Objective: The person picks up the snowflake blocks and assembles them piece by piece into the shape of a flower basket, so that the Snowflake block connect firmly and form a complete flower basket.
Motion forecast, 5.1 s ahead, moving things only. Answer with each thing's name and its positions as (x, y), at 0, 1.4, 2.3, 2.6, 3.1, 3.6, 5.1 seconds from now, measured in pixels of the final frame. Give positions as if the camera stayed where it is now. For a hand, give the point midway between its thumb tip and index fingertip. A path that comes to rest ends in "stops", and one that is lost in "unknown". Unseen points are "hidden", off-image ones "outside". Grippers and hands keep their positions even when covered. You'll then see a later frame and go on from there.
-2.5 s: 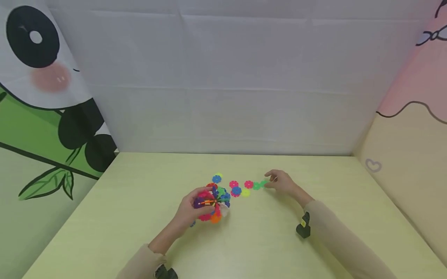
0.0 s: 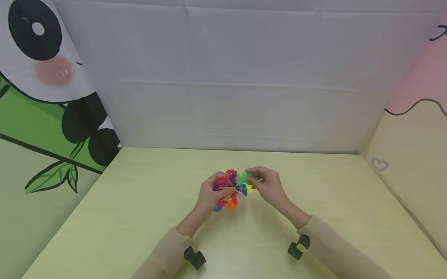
multicolored snowflake block assembly: (230, 191) (227, 182) (229, 179) (229, 178) (229, 178) (234, 173) (230, 185)
green snowflake block: (245, 177) (240, 169) (239, 166) (238, 164) (239, 165) (243, 159) hidden
green snowflake block: hidden (259, 185) (250, 175) (248, 172) (246, 173) (251, 167) (245, 174)
left hand: (226, 181) (222, 172) (222, 170) (222, 170) (222, 170) (228, 166) (229, 175)
right hand: (239, 175) (252, 185) (242, 173) (241, 171) (239, 171) (243, 165) (241, 173)

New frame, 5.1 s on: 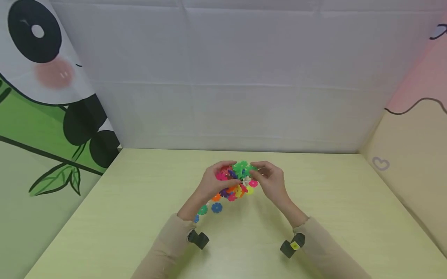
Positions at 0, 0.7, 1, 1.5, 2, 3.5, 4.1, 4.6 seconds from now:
multicolored snowflake block assembly: (234, 181) (236, 181) (236, 181) (229, 180) (230, 181) (233, 181) (238, 179) (237, 189)
pink snowflake block: (254, 183) (254, 183) (254, 183) (254, 183) (255, 179) (250, 179) (257, 173) (252, 177)
right hand: (244, 169) (242, 170) (241, 170) (250, 170) (249, 179) (243, 176) (249, 170) (242, 174)

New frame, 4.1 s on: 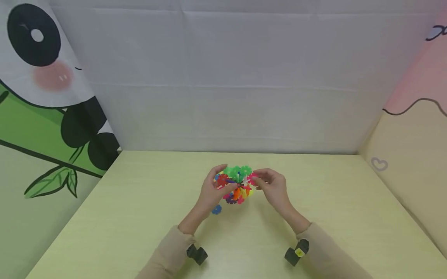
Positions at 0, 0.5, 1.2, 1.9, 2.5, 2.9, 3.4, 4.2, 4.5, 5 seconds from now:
multicolored snowflake block assembly: (234, 184) (233, 195) (217, 193) (227, 181) (236, 181) (236, 178) (236, 177) (240, 188) (238, 187) (217, 182)
pink snowflake block: (252, 179) (246, 183) (229, 179) (237, 165) (247, 164) (245, 162) (248, 163) (242, 171) (238, 170) (216, 165)
yellow snowflake block: (250, 192) (250, 192) (248, 192) (253, 174) (254, 174) (253, 170) (252, 172) (249, 171) (246, 170) (226, 167)
left hand: (226, 174) (231, 183) (212, 180) (220, 169) (229, 169) (232, 168) (234, 169) (237, 172) (235, 174) (212, 169)
right hand: (246, 176) (238, 180) (239, 189) (246, 174) (246, 172) (245, 168) (245, 169) (242, 170) (240, 170) (236, 180)

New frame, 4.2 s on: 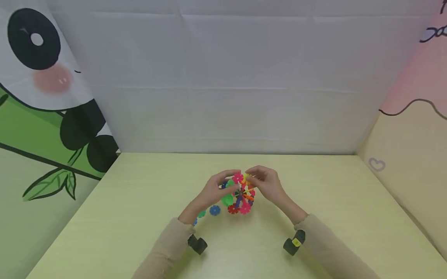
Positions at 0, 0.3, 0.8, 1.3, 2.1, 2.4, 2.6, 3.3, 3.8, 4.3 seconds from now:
multicolored snowflake block assembly: (237, 194) (235, 192) (215, 187) (216, 187) (228, 187) (228, 189) (229, 187) (232, 189) (232, 188) (218, 183)
pink snowflake block: (237, 178) (234, 178) (213, 172) (213, 172) (226, 173) (226, 174) (226, 172) (228, 178) (221, 176) (214, 175)
yellow snowflake block: (247, 177) (243, 176) (224, 172) (222, 172) (235, 172) (237, 174) (236, 171) (237, 174) (240, 176) (223, 169)
blue snowflake block: (237, 193) (237, 193) (237, 193) (242, 189) (247, 179) (246, 180) (247, 178) (246, 178) (246, 178) (232, 173)
left hand: (234, 178) (232, 180) (210, 174) (209, 173) (222, 175) (222, 175) (220, 172) (227, 183) (228, 184) (213, 179)
right hand: (240, 175) (238, 176) (234, 184) (235, 188) (241, 177) (239, 178) (239, 176) (240, 177) (240, 178) (236, 176)

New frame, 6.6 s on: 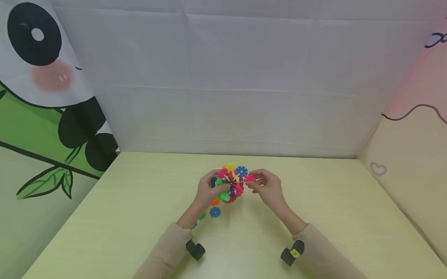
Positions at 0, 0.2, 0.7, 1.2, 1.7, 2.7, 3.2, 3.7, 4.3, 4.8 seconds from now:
multicolored snowflake block assembly: (229, 183) (228, 185) (226, 190) (223, 191) (228, 191) (228, 204) (225, 209) (205, 200) (194, 200) (205, 198)
pink snowflake block: (222, 173) (221, 175) (219, 180) (216, 180) (219, 181) hidden hidden hidden hidden hidden
yellow snowflake block: (231, 167) (230, 170) (228, 174) (226, 174) (229, 174) (221, 194) (207, 192) (194, 190) (183, 189) (191, 188)
blue snowflake block: (242, 171) (241, 173) (239, 178) (236, 178) (239, 178) (231, 189) (224, 194) (202, 184) (190, 184) (199, 183)
pink snowflake block: (249, 179) (247, 182) (244, 188) (241, 188) (245, 187) (241, 192) (235, 194) (212, 185) (200, 185) (210, 183)
left hand: (223, 178) (222, 180) (220, 185) (218, 185) (221, 184) (221, 189) (221, 194) (199, 184) (188, 184) (195, 182)
right hand: (242, 179) (239, 180) (236, 185) (235, 186) (239, 185) (236, 188) (229, 191) stops

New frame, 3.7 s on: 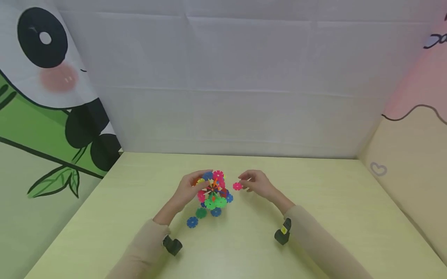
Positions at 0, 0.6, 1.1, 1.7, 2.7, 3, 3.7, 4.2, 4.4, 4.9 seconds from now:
multicolored snowflake block assembly: (212, 191) (201, 191) (212, 189) (228, 187) (231, 188) (230, 187) (228, 188) (213, 187) (202, 184) (193, 182)
yellow snowflake block: (200, 181) (189, 182) (197, 180) (214, 179) (217, 180) (217, 183) (209, 183) (203, 183) (190, 181) (181, 178)
blue snowflake block: (207, 176) (196, 177) (204, 174) (221, 172) (224, 174) (222, 175) (223, 179) (208, 176) (195, 172) (186, 170)
pink snowflake block: (218, 175) (206, 177) (216, 173) (232, 171) (234, 173) (232, 172) (224, 173) (218, 173) (205, 170) (196, 167)
pink snowflake block: (237, 186) (238, 183) (241, 183) (244, 176) (244, 178) (242, 176) (238, 176) (227, 177) (214, 173) (205, 171)
left hand: (205, 176) (194, 176) (201, 174) (217, 172) (220, 174) (223, 174) (223, 181) (208, 177) (195, 175) (186, 172)
right hand: (233, 180) (231, 182) (233, 182) (237, 175) (238, 177) (235, 175) (234, 177) (230, 175) (227, 183) (219, 189)

